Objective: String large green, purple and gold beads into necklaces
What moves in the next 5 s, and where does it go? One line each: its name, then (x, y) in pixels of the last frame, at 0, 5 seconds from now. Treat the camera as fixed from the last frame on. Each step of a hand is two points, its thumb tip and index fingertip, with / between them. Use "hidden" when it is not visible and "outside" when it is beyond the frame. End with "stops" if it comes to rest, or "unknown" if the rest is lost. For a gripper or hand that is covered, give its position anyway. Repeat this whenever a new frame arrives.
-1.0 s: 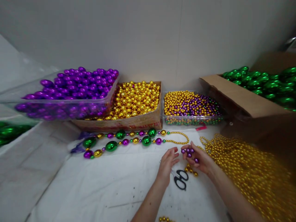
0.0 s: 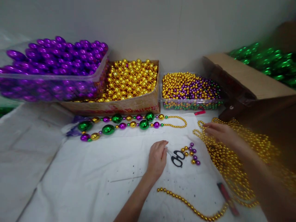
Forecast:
left hand: (165, 149)/(168, 143) (173, 126)/(172, 122)
right hand: (206, 129)/(202, 127) (200, 94)/(200, 96)

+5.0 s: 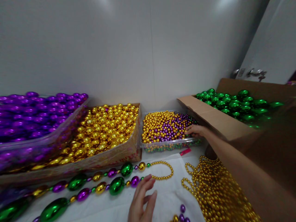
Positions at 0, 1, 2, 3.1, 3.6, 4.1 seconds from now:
handful of small green beads: hidden (173, 167) (170, 170) (167, 183) (164, 193) (165, 196)
left hand: (156, 192)/(155, 182) (167, 157)/(174, 154) (170, 158)/(174, 157) (165, 168)/(174, 168) (167, 179)/(172, 178) (167, 182)/(171, 181)
right hand: (184, 133)/(184, 134) (176, 141)/(173, 147) (181, 126)/(181, 129) (189, 132)/(190, 129) (187, 125)/(187, 123) unknown

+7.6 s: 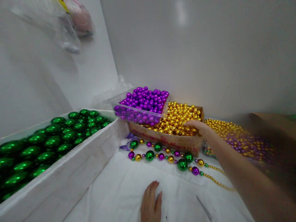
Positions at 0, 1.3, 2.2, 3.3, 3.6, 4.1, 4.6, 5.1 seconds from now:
handful of large gold beads: hidden (248, 203) (242, 216) stops
handful of large gold beads: hidden hidden (236, 210) (228, 209) stops
handful of large purple beads: hidden hidden hidden hidden hidden hidden (145, 112) (197, 118)
left hand: (159, 195)/(159, 185) (178, 126)/(175, 126) outside/(236, 203) (145, 177)/(146, 175) (136, 179)/(137, 174) unknown
right hand: (183, 122)/(182, 123) (246, 205)/(241, 195) (251, 213)/(238, 187) (212, 151)/(209, 149) (168, 121)/(167, 121) (131, 108)/(132, 108) (136, 105)/(138, 106) (195, 118)/(190, 116)

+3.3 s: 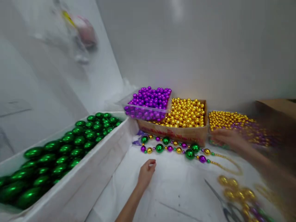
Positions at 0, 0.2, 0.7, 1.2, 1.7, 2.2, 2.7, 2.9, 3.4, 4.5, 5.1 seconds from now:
handful of large purple beads: hidden hidden hidden (150, 108) (196, 108) (209, 165) (205, 193) (220, 182) (215, 169) hidden hidden
single large purple bead: hidden hidden hidden hidden (176, 124) (185, 129) (195, 133) (200, 165) (214, 184) hidden hidden
left hand: (155, 163)/(156, 161) (148, 165)/(148, 162) unknown
right hand: (212, 136)/(209, 135) (170, 114)/(169, 113) (137, 106)/(138, 106) (141, 103)/(143, 103) (193, 108)/(190, 107) (215, 153)/(205, 149) (199, 191)/(197, 180) (214, 184)/(212, 173) (216, 178)/(208, 169) (167, 195)/(164, 190) (100, 157)/(102, 157)

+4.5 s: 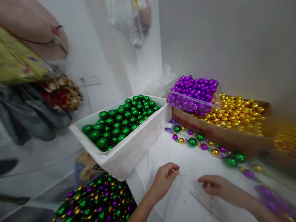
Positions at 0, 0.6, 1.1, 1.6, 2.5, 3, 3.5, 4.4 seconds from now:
pair of large green beads: hidden hidden hidden hidden (122, 149) (123, 142) (125, 136) (123, 135)
left hand: (179, 172)/(181, 172) (127, 134)/(126, 128) (131, 147)/(135, 138) (127, 149)/(131, 145) (119, 159)/(133, 151) unknown
right hand: (207, 189)/(200, 182) (152, 130)/(152, 131) (138, 128)/(136, 123) (138, 134)/(136, 129) (143, 117)/(145, 116) (137, 121)/(138, 121) (139, 127)/(142, 127) (133, 123)/(135, 123)

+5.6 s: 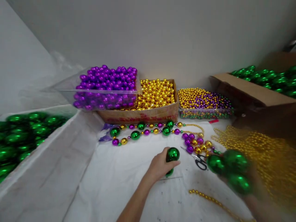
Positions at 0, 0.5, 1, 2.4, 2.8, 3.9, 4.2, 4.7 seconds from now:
pair of large green beads: (172, 160) (177, 154) (181, 152) stops
long thin needle: (172, 178) (172, 178) (172, 178) hidden (194, 182) (229, 182) (225, 182) (220, 181)
single small purple bead: hidden hidden hidden hidden hidden hidden (226, 163) (211, 158)
left hand: (179, 163)/(172, 153) (184, 158)/(174, 153) (187, 159)/(177, 152) (187, 195)/(185, 201) (197, 197)/(195, 191) (224, 182)/(226, 183) (227, 165)/(227, 165) (212, 158)/(211, 157)

